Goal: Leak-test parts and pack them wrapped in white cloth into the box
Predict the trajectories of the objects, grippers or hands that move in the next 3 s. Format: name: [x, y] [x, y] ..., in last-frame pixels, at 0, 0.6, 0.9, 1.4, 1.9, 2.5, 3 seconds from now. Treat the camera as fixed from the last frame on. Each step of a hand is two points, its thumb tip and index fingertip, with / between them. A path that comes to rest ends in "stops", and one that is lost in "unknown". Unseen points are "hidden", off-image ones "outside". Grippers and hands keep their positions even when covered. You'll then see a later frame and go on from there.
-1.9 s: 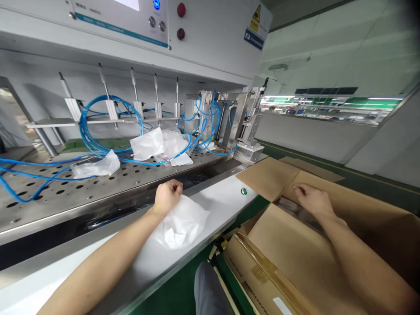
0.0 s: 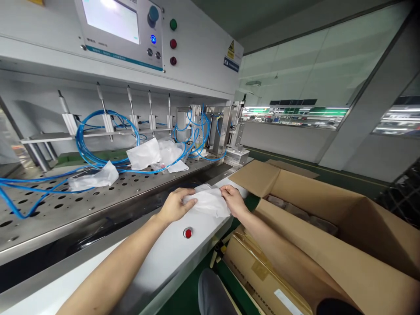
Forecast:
white cloth bag: [207, 201] [199, 200] [201, 202] [205, 198] [198, 194] [192, 193] [193, 192]
left hand: [196, 200]/[195, 193] [178, 199]/[188, 189] [183, 201]/[189, 198] [185, 207]/[192, 191] [184, 197]/[186, 195] [182, 211]/[185, 210] [188, 213]/[194, 200]
right hand: [219, 188]/[221, 192] [214, 188]/[213, 189] [198, 216]/[204, 191] [223, 200]/[216, 192] [217, 202]/[209, 199] [212, 203]/[203, 195] [214, 193]/[206, 184]

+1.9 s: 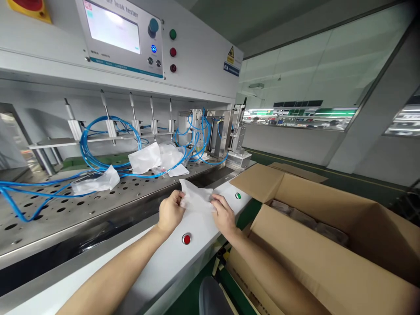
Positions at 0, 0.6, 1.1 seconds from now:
left hand: [183, 202]/[185, 200] [181, 217]/[185, 215] [187, 219]/[193, 205]
right hand: [217, 208]/[209, 204] [212, 209]/[202, 200] [214, 198]/[206, 189]

